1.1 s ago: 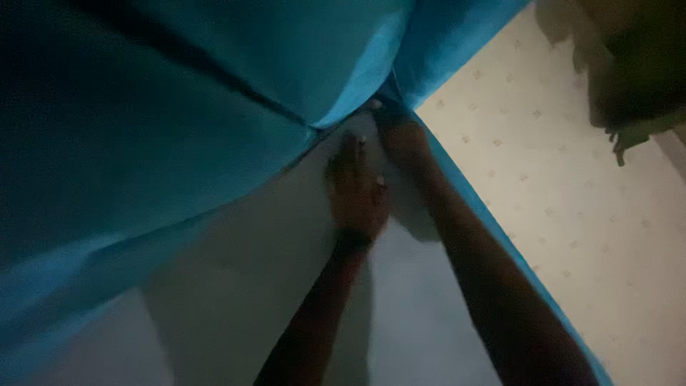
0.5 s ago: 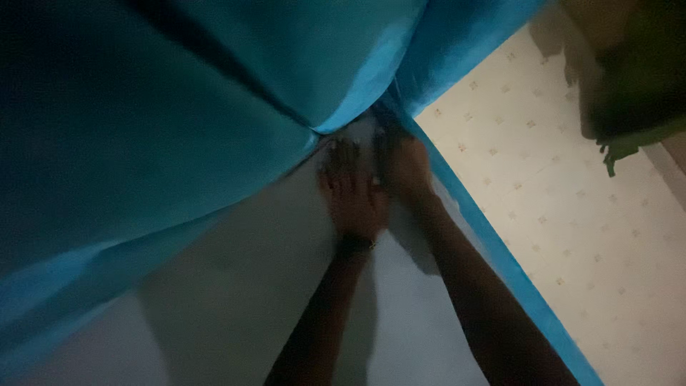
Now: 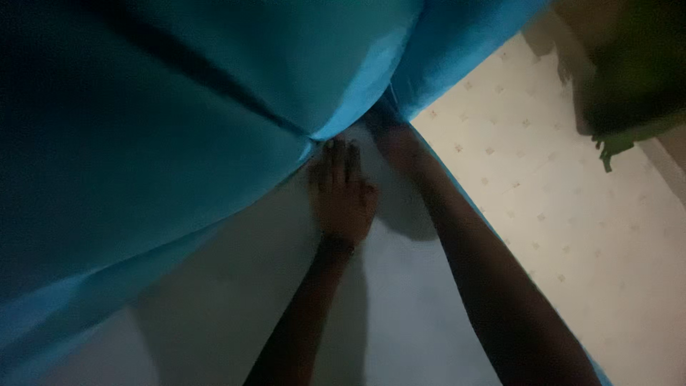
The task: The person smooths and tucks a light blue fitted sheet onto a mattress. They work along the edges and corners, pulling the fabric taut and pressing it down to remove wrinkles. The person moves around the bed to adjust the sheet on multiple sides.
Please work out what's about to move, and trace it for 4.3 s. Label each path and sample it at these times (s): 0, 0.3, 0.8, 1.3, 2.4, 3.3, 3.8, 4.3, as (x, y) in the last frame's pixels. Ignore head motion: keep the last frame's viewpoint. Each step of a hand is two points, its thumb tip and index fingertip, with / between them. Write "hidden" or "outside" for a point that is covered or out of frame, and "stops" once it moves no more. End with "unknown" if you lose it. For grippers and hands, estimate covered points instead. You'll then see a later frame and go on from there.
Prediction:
light blue fitted sheet: (305, 284) (317, 296) (341, 327) (313, 342) (326, 341) (328, 343) (318, 333) (315, 333)
left hand: (368, 181)/(350, 146) (378, 186)/(356, 146) (363, 213)/(343, 177) (319, 230)/(290, 199) (364, 261)/(348, 222) (417, 259)/(407, 218) stops
right hand: (379, 129)/(382, 124) (381, 153)/(389, 133) (408, 224)/(416, 188) (343, 244)/(333, 217) (392, 257)/(408, 224) (479, 249)/(496, 219) (480, 242)/(495, 214) (481, 245)/(504, 215)

